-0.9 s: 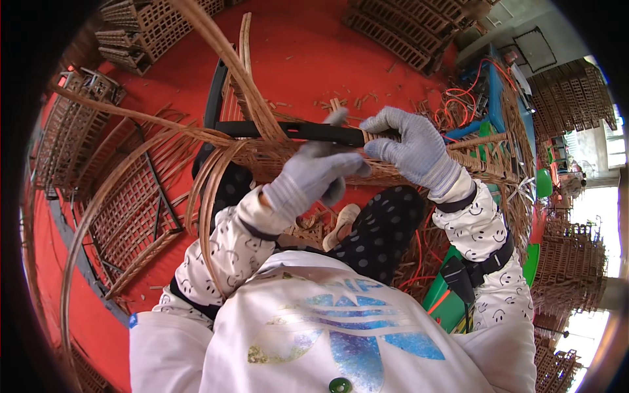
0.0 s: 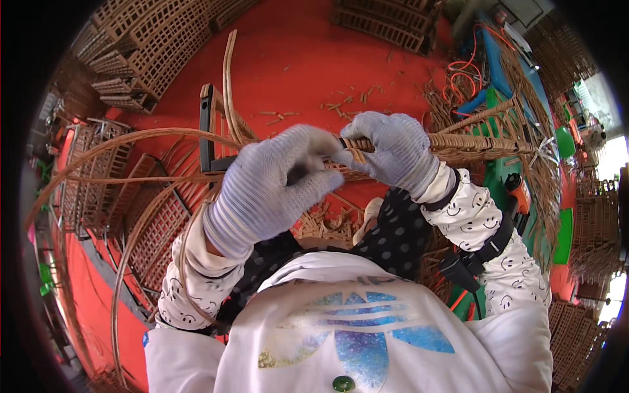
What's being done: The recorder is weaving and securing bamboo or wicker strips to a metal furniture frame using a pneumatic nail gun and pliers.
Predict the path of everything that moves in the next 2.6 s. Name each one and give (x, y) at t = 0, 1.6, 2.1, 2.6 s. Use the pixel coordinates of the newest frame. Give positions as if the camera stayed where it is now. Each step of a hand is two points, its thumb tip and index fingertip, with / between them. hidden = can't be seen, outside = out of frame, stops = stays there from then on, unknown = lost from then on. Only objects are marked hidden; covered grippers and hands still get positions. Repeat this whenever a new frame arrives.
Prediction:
wicker-woven metal furniture frame: (362, 155) (382, 168) (427, 167) (387, 173)
orange pneumatic nail gun: (518, 198) (518, 198) (510, 210) (538, 218)
left hand: (344, 182)/(344, 170) (370, 210)/(365, 214) (364, 203)/(360, 210) (376, 201)/(368, 206)
right hand: (340, 158)/(350, 136) (447, 203)/(462, 184) (504, 214)/(527, 214) (539, 226)/(539, 216)

